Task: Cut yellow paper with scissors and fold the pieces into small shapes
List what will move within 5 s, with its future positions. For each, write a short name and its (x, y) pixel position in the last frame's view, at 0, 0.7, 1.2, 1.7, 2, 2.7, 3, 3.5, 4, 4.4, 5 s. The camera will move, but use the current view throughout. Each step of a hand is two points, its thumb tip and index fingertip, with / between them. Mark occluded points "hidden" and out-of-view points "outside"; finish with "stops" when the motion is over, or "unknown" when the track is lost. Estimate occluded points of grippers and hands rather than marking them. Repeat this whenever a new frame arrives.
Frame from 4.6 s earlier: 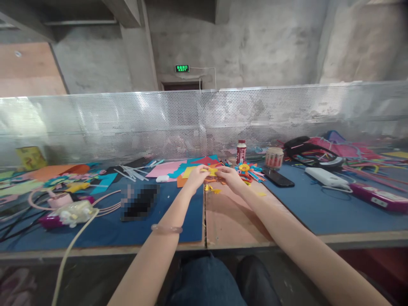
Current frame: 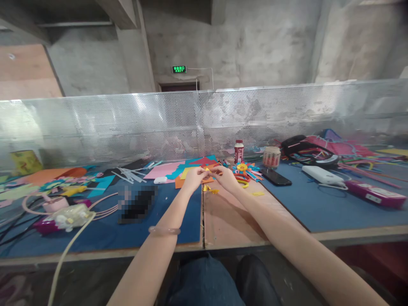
left hand: (211, 171)/(210, 175) (211, 171)/(209, 174) (208, 173)/(208, 175) (206, 173)/(207, 170) (205, 173)/(208, 170) (207, 173)/(209, 168) (209, 172)/(211, 174) (208, 170)/(210, 171) (208, 170)/(209, 169) (206, 170)/(209, 168) (205, 169)/(206, 167)
right hand: (210, 173)/(209, 172) (211, 174)/(209, 173) (213, 173)/(213, 170) (213, 176)/(209, 172) (212, 176)/(208, 172) (213, 174)/(209, 172) (212, 174)/(210, 173) (211, 174)/(206, 171) (212, 174)/(208, 172) (214, 174)/(210, 170) (217, 170)/(214, 163)

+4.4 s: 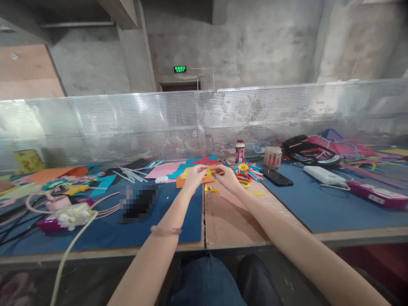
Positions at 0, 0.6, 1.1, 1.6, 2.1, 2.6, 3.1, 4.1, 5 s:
right hand: (215, 174)/(211, 170) (218, 170)/(215, 163) (215, 170)/(215, 169) (216, 171)/(214, 170) (216, 170)/(214, 169) (219, 165)/(215, 168) (217, 167)/(214, 166) (213, 173)/(209, 169) (212, 174)/(208, 173)

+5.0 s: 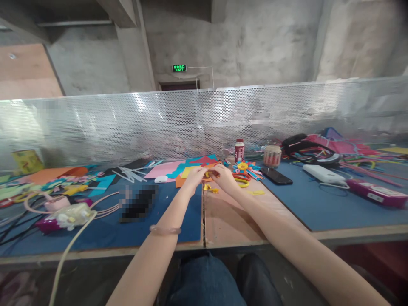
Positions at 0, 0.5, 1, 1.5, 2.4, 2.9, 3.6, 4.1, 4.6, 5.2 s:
right hand: (212, 174)/(207, 172) (212, 173)/(209, 174) (212, 172)/(209, 174) (215, 171)/(212, 174) (214, 171)/(210, 170) (215, 171)/(209, 168) (213, 171)/(209, 168) (214, 171)/(214, 162) stops

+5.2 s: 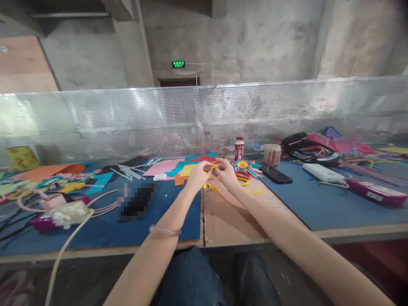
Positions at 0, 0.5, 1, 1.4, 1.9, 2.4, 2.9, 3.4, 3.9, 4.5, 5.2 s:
right hand: (216, 169)/(215, 159) (214, 171)/(213, 159) (214, 171)/(213, 159) (216, 170)/(214, 158) (215, 170)/(213, 158) (213, 172)/(209, 167) (211, 170)/(208, 169) (215, 172)/(211, 172) (214, 169)/(213, 171) (212, 167)/(211, 169) (212, 167)/(212, 166)

